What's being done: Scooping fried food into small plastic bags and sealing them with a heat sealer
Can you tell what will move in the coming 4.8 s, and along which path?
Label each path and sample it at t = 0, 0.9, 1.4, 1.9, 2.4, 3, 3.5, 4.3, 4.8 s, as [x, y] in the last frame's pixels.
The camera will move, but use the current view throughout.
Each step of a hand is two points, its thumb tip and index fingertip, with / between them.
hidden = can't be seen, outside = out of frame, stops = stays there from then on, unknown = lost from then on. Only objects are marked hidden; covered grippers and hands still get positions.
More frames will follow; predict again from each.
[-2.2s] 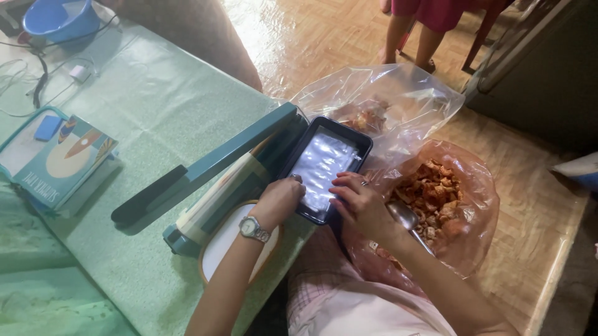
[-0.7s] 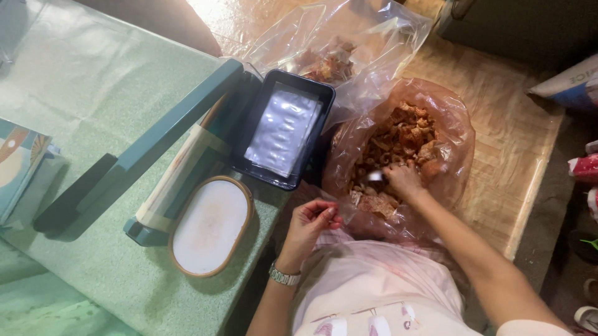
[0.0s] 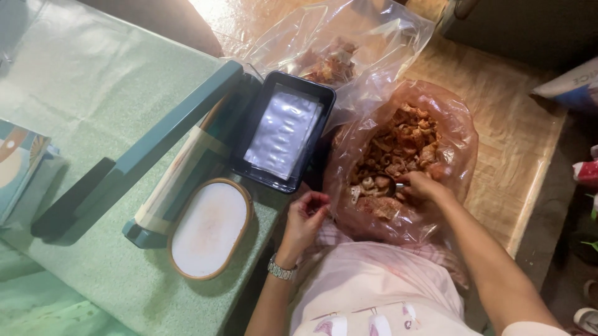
metal scoop: [384, 185] [404, 179] [417, 174] [414, 165] [417, 166] [390, 176] stops
small clear plastic bag: [335, 201] [365, 177] [386, 165] [390, 164] [389, 165] [379, 166] [387, 177] [372, 153] [204, 223]
left hand: [331, 209]/[329, 202] [357, 176]/[359, 173] [380, 167]/[383, 163] [388, 165]/[389, 161] [382, 165]/[380, 162] [380, 159]/[378, 154] [379, 183]/[401, 157] [364, 187]/[323, 129] [192, 273]/[158, 211]
right hand: [399, 185]/[395, 189] [425, 197]/[423, 185] [455, 191]/[450, 174] [449, 183]/[455, 185] [461, 173]/[462, 181] [406, 176]/[421, 146] [390, 159]/[394, 161] [352, 184]/[395, 132] [210, 255]/[197, 199]

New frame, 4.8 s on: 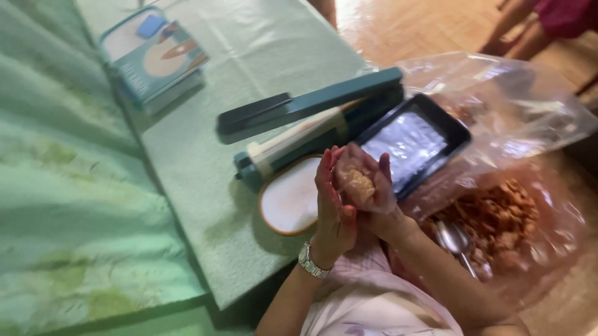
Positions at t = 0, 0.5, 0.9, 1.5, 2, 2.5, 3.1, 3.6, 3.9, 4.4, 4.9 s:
small clear plastic bag: [359, 180] [295, 167] [291, 173] [282, 178] [290, 189] [290, 169] [291, 163] [302, 164] [298, 164] stops
left hand: [350, 214]/[325, 151] [281, 193]/[272, 160] [285, 184]/[275, 150] [281, 165]/[278, 170] [268, 161]/[253, 173] [267, 142]/[251, 152] [265, 146]/[263, 134] [249, 119]/[266, 130] [242, 117]/[257, 118] [224, 100]/[205, 81] [245, 99]/[218, 81]
right hand: [336, 210]/[357, 159] [332, 165]/[308, 157] [316, 167]/[299, 153] [292, 168]/[289, 166] [303, 148]/[311, 151] [295, 128]/[295, 128] [301, 137]/[292, 132] [221, 99]/[226, 71] [231, 121]/[234, 96] [237, 127]/[238, 121] [314, 163]/[305, 140]

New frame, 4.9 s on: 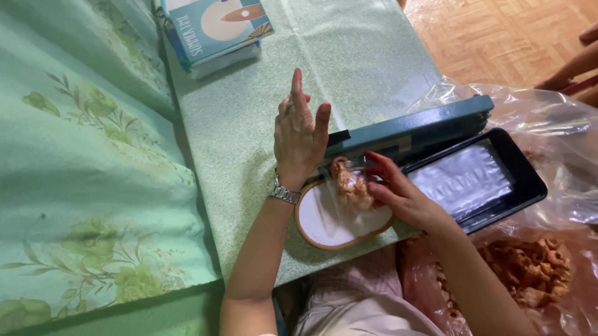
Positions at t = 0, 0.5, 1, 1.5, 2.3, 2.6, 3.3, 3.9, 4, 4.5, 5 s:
small clear plastic bag: [351, 184] [347, 187] [369, 198] [455, 236] [556, 201] [588, 190] hidden hidden hidden hidden hidden
small clear plastic bag: hidden hidden hidden hidden [475, 193] [475, 193] [468, 192] [470, 185] [473, 187] [556, 190] outside
left hand: [329, 102]/[298, 70] [339, 104]/[313, 80] [433, 91]/[413, 15] [463, 264]/[460, 219] [475, 233]/[484, 215] [427, 202]/[433, 197] [443, 192]/[443, 197] [460, 205]/[459, 210] [464, 203]/[466, 209] [515, 191]/[518, 193] [580, 172]/[570, 175]
right hand: [374, 185]/[366, 156] [351, 196]/[345, 171] [380, 230]/[374, 199] [440, 280]/[461, 267] [538, 236]/[555, 222] [478, 224]/[484, 215] [447, 215]/[454, 210] [467, 218]/[473, 217] [476, 218]/[479, 217] [587, 251]/outside [482, 315]/[487, 306]

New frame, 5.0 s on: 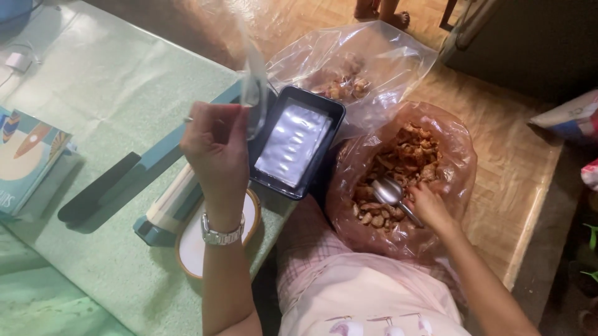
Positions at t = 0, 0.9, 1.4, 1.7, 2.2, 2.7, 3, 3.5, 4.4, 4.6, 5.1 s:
metal scoop: [390, 194] [376, 194] [372, 198] [374, 200] [379, 201] [378, 195] hidden hidden hidden hidden hidden
small clear plastic bag: [252, 82] [345, 189] [348, 192] [349, 190] [353, 193] [349, 189] [351, 187] [358, 181] [364, 186] [366, 183] [380, 178]
left hand: [244, 105]/[240, 111] [344, 197]/[341, 194] [343, 194]/[340, 191] [344, 199]/[342, 194] [333, 191]/[338, 188] [333, 201]/[331, 197] [350, 210]/[349, 204] [368, 205]/[371, 208] [381, 217]/[380, 215] [385, 213]/[382, 211] [397, 208]/[397, 208]
right hand: [409, 203]/[409, 193] [396, 195]/[393, 188] [396, 210]/[391, 201] [392, 206]/[388, 197] [401, 211]/[397, 199] [380, 203]/[380, 190] [385, 202]/[385, 190] [395, 193]/[399, 189] [401, 222]/[404, 214] [407, 229]/[410, 220] [417, 242]/[419, 230]

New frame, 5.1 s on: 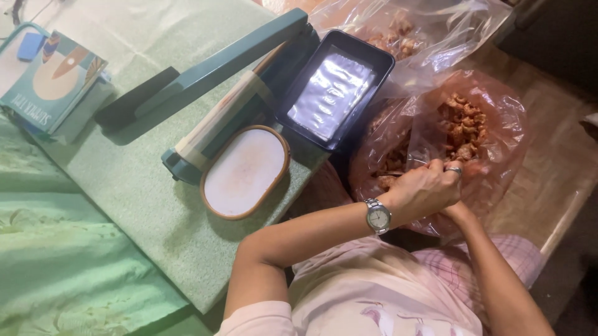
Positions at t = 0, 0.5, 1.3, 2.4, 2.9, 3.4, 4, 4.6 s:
metal scoop: hidden hidden [437, 193] [457, 172] [462, 164] [453, 162] [456, 161] [445, 171]
small clear plastic bag: [427, 140] [424, 134] [416, 135] [421, 155] [434, 148] [429, 154] [428, 158] [413, 149]
left hand: [442, 172]/[441, 172] [438, 166]/[437, 167] [431, 153]/[429, 153] [420, 159]/[421, 155] [432, 154]/[433, 152] [427, 154]/[426, 152] [424, 151]/[424, 147] [403, 137]/[405, 133]
right hand: [447, 222]/[451, 211] [434, 200]/[435, 188] [451, 201]/[451, 188] [490, 194]/[491, 180] [495, 183]/[500, 178] [490, 166]/[487, 172] [494, 160]/[491, 171] [475, 189]/[476, 182]

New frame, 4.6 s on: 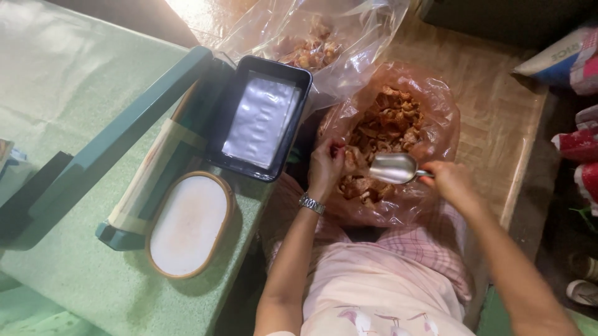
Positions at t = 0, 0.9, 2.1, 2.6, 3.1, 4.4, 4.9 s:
metal scoop: [394, 168] hidden [356, 176] stops
small clear plastic bag: [354, 161] [374, 175] [324, 170] [347, 165] [355, 168] [357, 171] [361, 170]
large flat fried piece: hidden hidden [361, 180] [405, 149] [366, 166] [371, 162] [373, 161]
left hand: [343, 151]/[344, 147] [349, 179]/[394, 166] [344, 192]/[325, 161] [344, 183]/[332, 153] [344, 182]/[341, 147] [351, 169]/[354, 156] [351, 185]/[354, 154]
right hand: [424, 181]/[424, 173] [371, 149]/[376, 149] [380, 176]/[381, 171] [427, 159]/[432, 152] [381, 173]/[380, 168] [371, 169]/[378, 166] [374, 170]/[372, 161]

